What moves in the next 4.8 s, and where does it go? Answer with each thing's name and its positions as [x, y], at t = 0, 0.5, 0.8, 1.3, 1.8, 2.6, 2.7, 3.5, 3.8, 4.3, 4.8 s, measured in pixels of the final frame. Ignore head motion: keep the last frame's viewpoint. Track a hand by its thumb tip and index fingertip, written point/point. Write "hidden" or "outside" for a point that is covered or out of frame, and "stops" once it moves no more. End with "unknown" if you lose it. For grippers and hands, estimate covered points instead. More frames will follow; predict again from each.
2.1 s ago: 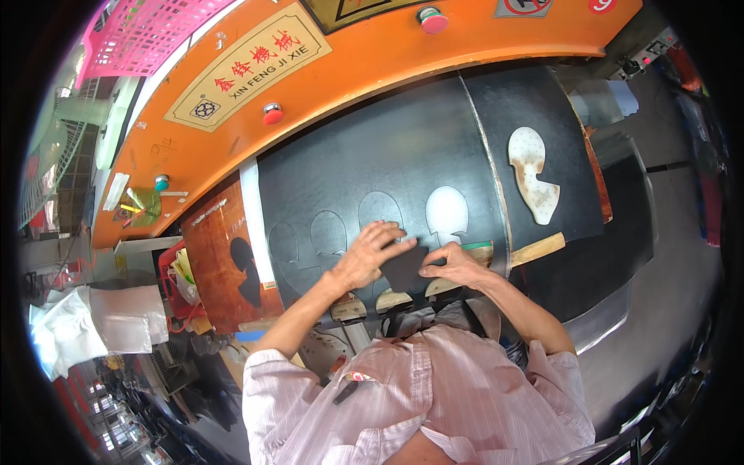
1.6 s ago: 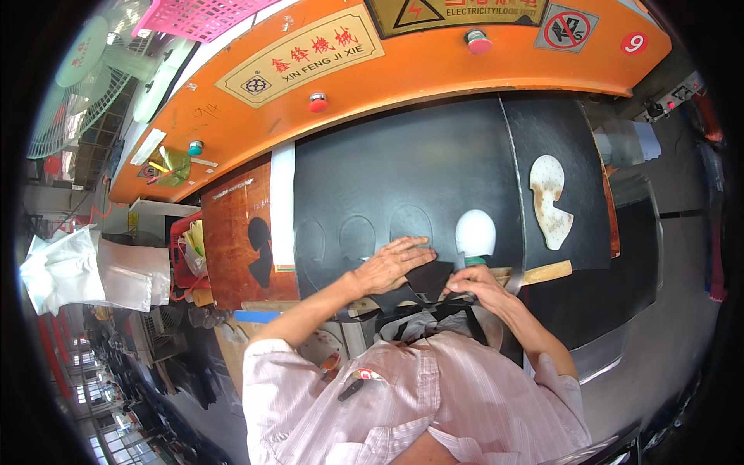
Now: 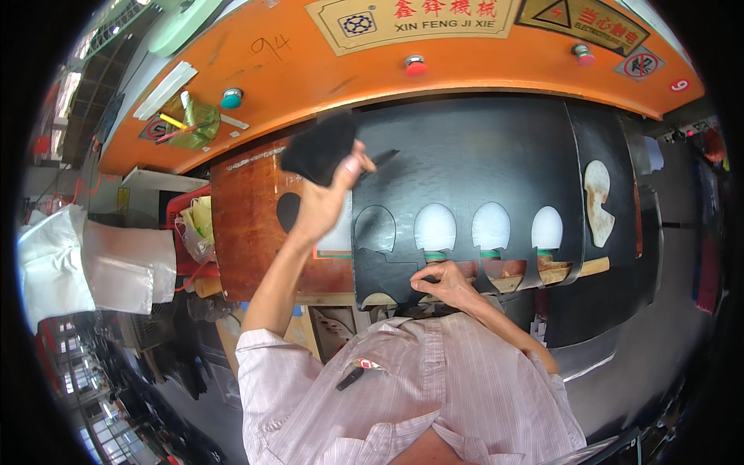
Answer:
large black rubber sheet with cutouts: [465, 186] [464, 152] [446, 145] [470, 156] [455, 161] [456, 153] [456, 153] [456, 153] [450, 158] [460, 165] [487, 167]
bunch of black cut sole pieces: [331, 151] [407, 272] [413, 260] [343, 188] [301, 182] [286, 226] [305, 245] [294, 229] [295, 227] [291, 232] [291, 232]
left hand: [363, 168]/[367, 159] [400, 291]/[413, 253] [405, 262]/[414, 242] [363, 195]/[371, 205] [307, 171]/[324, 176] [269, 221]/[279, 205] [290, 243]/[299, 227] [313, 256]/[280, 251] [315, 246]/[296, 234] [375, 259]/[379, 258] [428, 258]/[432, 262]
right hand: [413, 286]/[412, 283] [435, 268]/[425, 260] [443, 254]/[434, 246] [436, 273]/[436, 267] [431, 257]/[432, 250] [350, 211]/[359, 190] [345, 221]/[346, 215] [303, 189]/[302, 179] [354, 211]/[358, 211] [445, 215]/[450, 203] [448, 232]/[443, 232]

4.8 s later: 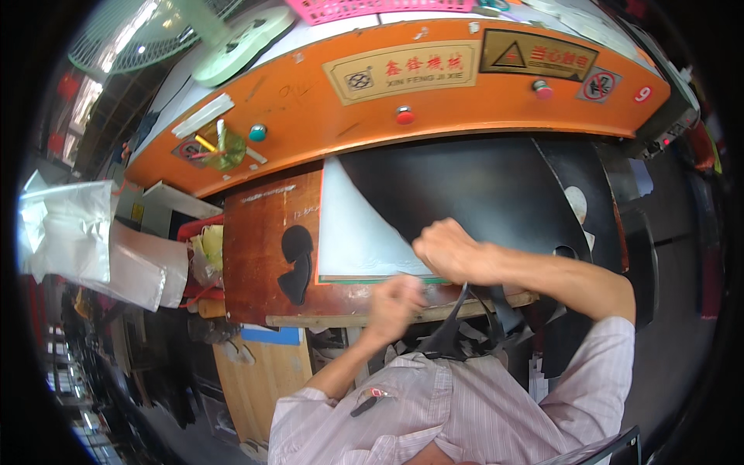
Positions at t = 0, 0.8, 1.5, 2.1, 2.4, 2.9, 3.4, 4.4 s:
large black rubber sheet with cutouts: [471, 203] [508, 243] [544, 224] [471, 230] [458, 226] [481, 238] [448, 233] [434, 221]
left hand: [416, 278]/[420, 286] [347, 236]/[354, 226] [375, 198]/[370, 188] [395, 227]/[379, 207] [359, 291]/[360, 286] [417, 335]/[419, 333] [352, 307]/[358, 311] [342, 291]/[342, 298]
right hand: [435, 260]/[431, 259] [553, 354]/[571, 346] [674, 335]/[684, 331] [547, 262]/[543, 269] [565, 252]/[565, 264] [590, 224]/[586, 237] [554, 233]/[552, 247] [561, 226]/[575, 213]

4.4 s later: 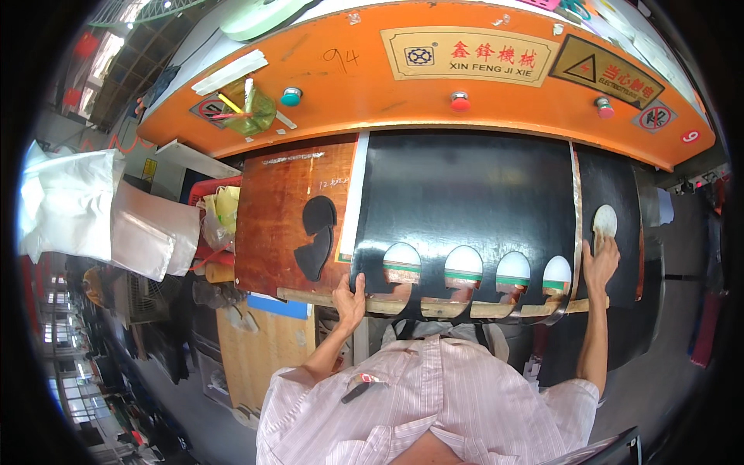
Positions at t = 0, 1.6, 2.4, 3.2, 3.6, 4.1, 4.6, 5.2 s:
white sole-shaped cutting die: [604, 234] [385, 186] [391, 147] [391, 147] [391, 147] [390, 193] [442, 209] [433, 159]
large black rubber sheet with cutouts: [467, 215] [456, 195] [468, 160] [480, 155] [463, 183] [463, 201] [463, 201] [470, 184]
reddish wooden sliding press board: [285, 215] [285, 215] [280, 184] [278, 177] [278, 191] [283, 216] [283, 216] [279, 196]
left hand: [361, 274]/[359, 279] [372, 281]/[369, 285] [365, 198]/[363, 207] [361, 178]/[358, 186] [365, 218]/[356, 208] [382, 236]/[369, 214] [392, 249]/[377, 228] [411, 256]/[408, 248]
right hand: [588, 243]/[604, 234] [380, 219]/[394, 197] [596, 115]/[593, 117] [506, 196]/[509, 194] [491, 216]/[501, 207] [386, 230]/[400, 203] [439, 251]/[448, 224] [425, 192]/[433, 170]

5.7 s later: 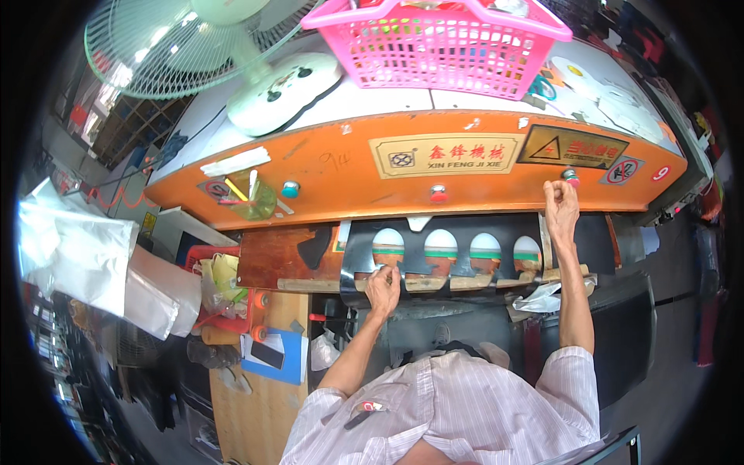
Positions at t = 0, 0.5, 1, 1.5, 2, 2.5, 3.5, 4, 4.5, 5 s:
white sole-shaped cutting die: [418, 221] [418, 221] [418, 221] [414, 256] [473, 285] [458, 274] hidden hidden [454, 239] [474, 275]
large black rubber sheet with cutouts: [453, 235] [460, 227] [453, 247] [454, 277] [443, 283] [443, 283] [460, 226] [457, 228] [451, 265] [452, 284]
reddish wooden sliding press board: [277, 253] [275, 250] [278, 262] [280, 283] [283, 287] [283, 287] [283, 243] [282, 248] [281, 266] [281, 284]
left hand: [396, 269]/[394, 271] [392, 253]/[388, 262] [397, 270]/[393, 278] [399, 346]/[396, 348] [398, 376]/[394, 380] [396, 357]/[394, 359] [390, 244]/[387, 257] [390, 241]/[386, 253] [391, 303]/[389, 311] [389, 364]/[389, 370]
right hand: [549, 185]/[552, 192] [469, 266]/[475, 254] [468, 280]/[474, 273] [402, 291]/[414, 269] [472, 309]/[480, 292] [451, 307]/[458, 290] [519, 238]/[523, 235] [505, 244]/[511, 247] [481, 273]/[498, 258] [477, 306]/[482, 286]

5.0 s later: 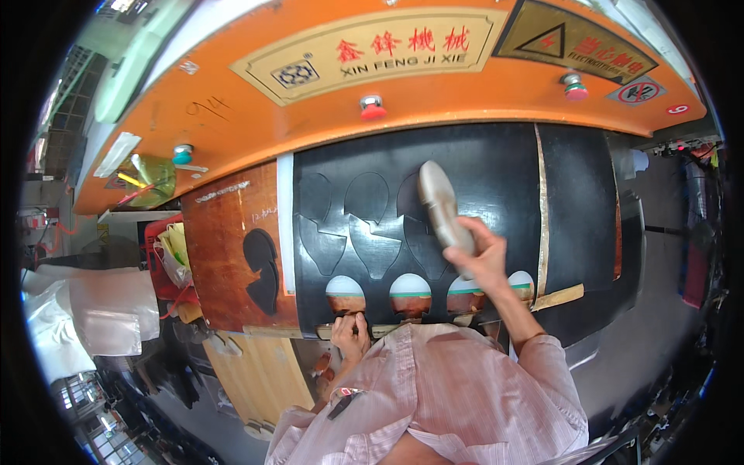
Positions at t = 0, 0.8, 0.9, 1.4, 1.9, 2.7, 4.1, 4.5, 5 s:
white sole-shaped cutting die: [443, 212] [486, 178] [485, 165] [501, 169] [501, 169] [501, 169] [470, 236] [399, 240] [274, 240]
large black rubber sheet with cutouts: [416, 221] [421, 203] [416, 195] [414, 155] [414, 150] [410, 194] [424, 232] [412, 232] [402, 231]
reddish wooden sliding press board: [224, 250] [220, 237] [219, 232] [217, 208] [205, 204] [217, 230] [230, 263] stops
left hand: [359, 313]/[360, 319] [350, 277]/[351, 283] [348, 262]/[350, 270] [339, 183]/[339, 192] [328, 164]/[328, 174] [351, 262]/[345, 252] [341, 251]/[323, 225] [337, 258]/[317, 235] [333, 259]/[323, 240]
right hand: [449, 249]/[455, 221] [470, 215]/[490, 191] [468, 197]/[487, 175] [514, 92]/[517, 100] [428, 177]/[436, 161] [459, 237]/[469, 228] [475, 257]/[483, 230] [435, 263]/[444, 232] [342, 238]/[344, 211]

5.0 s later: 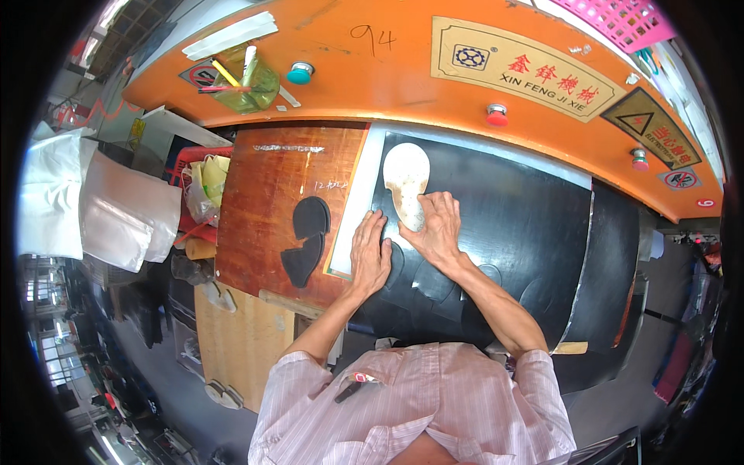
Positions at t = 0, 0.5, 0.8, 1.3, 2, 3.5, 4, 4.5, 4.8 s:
white sole-shaped cutting die: [407, 185] [448, 159] [448, 159] [448, 159] [448, 159] [490, 200] [476, 182] [489, 157] hidden
large black rubber sheet with cutouts: [471, 232] [476, 228] [481, 210] [487, 195] [487, 202] [473, 250] [479, 236] [480, 205] [482, 192]
reddish wooden sliding press board: [273, 209] [271, 204] [275, 188] [274, 166] [274, 172] [279, 208] [275, 201] [278, 169] [277, 156]
left hand: [387, 240]/[383, 219] [349, 269]/[344, 258] [359, 251]/[357, 253] [361, 190]/[359, 201] [371, 197]/[365, 206] [354, 309]/[356, 313] [355, 286]/[356, 291] [363, 215]/[361, 225] [364, 175]/[363, 190]
right hand: [406, 223]/[418, 198] [452, 210]/[465, 191] [591, 188]/[590, 188] [611, 206]/[609, 208] [587, 246]/[581, 253] [481, 246]/[501, 222] [461, 220]/[482, 199] [583, 167]/[585, 175] [614, 171]/[613, 179]

